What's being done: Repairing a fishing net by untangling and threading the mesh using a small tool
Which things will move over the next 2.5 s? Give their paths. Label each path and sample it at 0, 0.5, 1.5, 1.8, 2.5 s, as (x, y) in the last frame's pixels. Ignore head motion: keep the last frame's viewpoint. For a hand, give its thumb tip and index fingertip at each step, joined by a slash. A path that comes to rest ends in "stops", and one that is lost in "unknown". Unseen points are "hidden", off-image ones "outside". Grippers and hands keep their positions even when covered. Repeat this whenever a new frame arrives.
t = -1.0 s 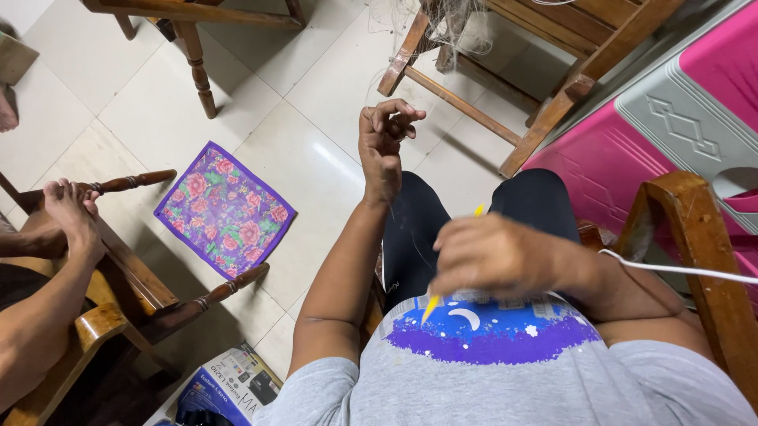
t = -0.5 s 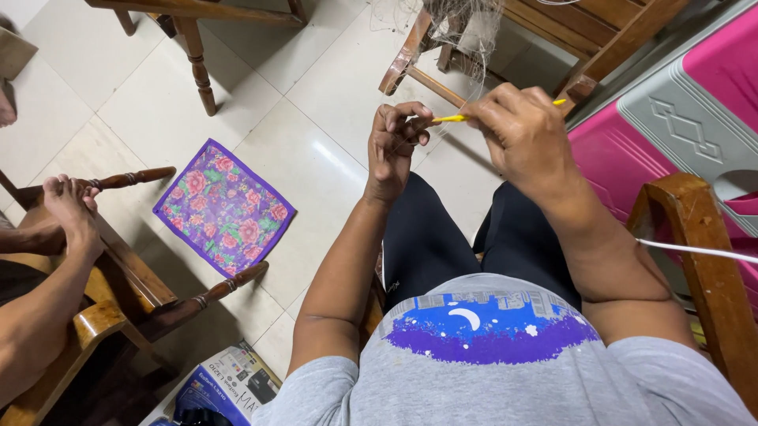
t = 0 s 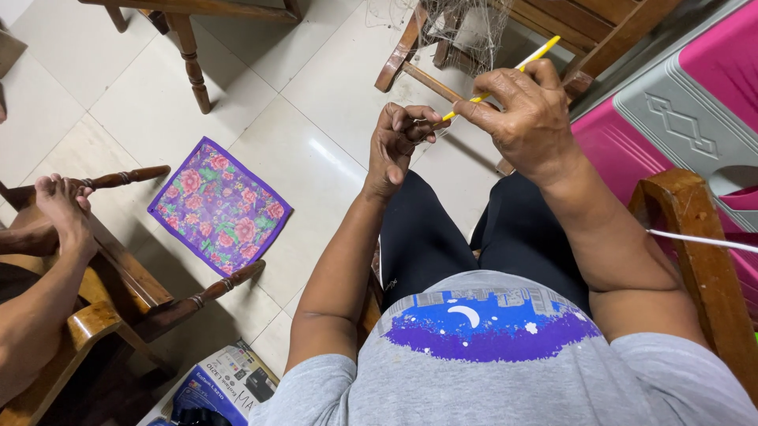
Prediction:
yellow netting needle: (502, 78) (470, 97) (440, 127) (438, 138) (460, 213)
translucent tangled fishing net: (457, 39) (464, 45) (452, 46) (451, 42) (441, 43)
left hand: (392, 181)/(398, 130) (375, 192)/(403, 137) (365, 202)/(398, 132) (413, 208)/(407, 138) (431, 161)/(393, 143)
right hand: (472, 92)/(454, 104) (465, 116)/(452, 116) (417, 166)/(408, 147) (412, 167)/(414, 170) (439, 264)/(435, 266)

